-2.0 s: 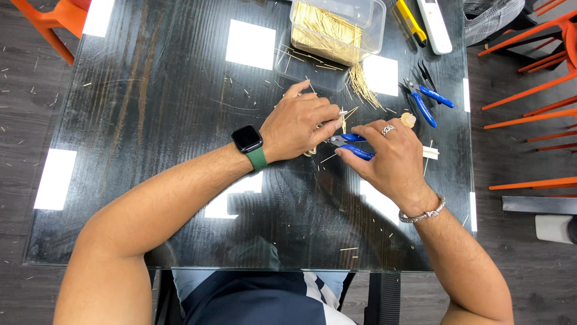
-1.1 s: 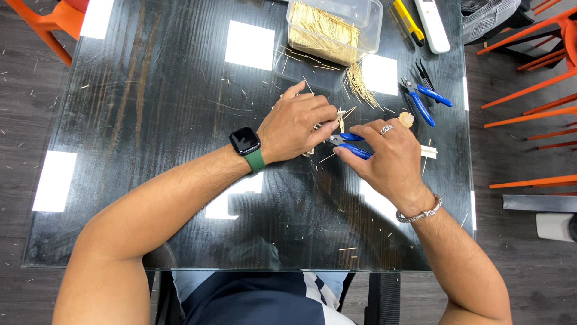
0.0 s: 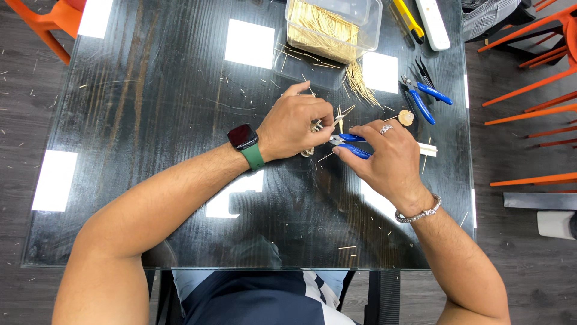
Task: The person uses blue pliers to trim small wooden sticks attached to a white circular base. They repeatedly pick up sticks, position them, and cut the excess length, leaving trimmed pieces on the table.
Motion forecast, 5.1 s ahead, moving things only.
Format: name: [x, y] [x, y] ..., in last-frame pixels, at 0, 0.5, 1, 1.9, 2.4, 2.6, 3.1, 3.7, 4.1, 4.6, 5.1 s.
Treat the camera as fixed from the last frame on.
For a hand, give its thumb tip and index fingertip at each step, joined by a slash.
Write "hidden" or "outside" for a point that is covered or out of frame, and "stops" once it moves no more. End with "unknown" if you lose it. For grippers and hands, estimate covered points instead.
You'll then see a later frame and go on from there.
left hand: [332, 128]/[326, 130] [333, 116]/[348, 105] [333, 116]/[353, 99] [335, 122]/[357, 103] [341, 121]/[355, 113] [337, 120]/[353, 107] [341, 121]/[336, 124] [338, 121]/[336, 119] [338, 119]/[333, 119] stops

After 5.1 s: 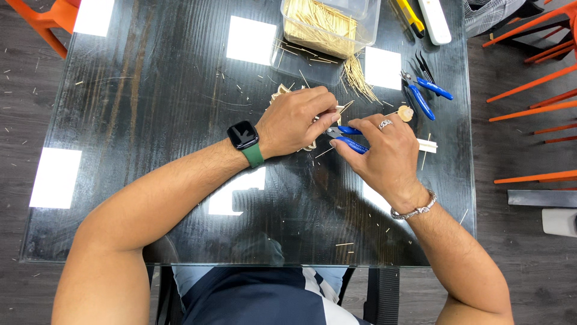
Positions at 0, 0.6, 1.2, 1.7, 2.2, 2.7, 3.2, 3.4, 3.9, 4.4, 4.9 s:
right hand: [337, 140]/[352, 124] [339, 141]/[355, 128] [342, 145]/[357, 132] [336, 143]/[352, 130] stops

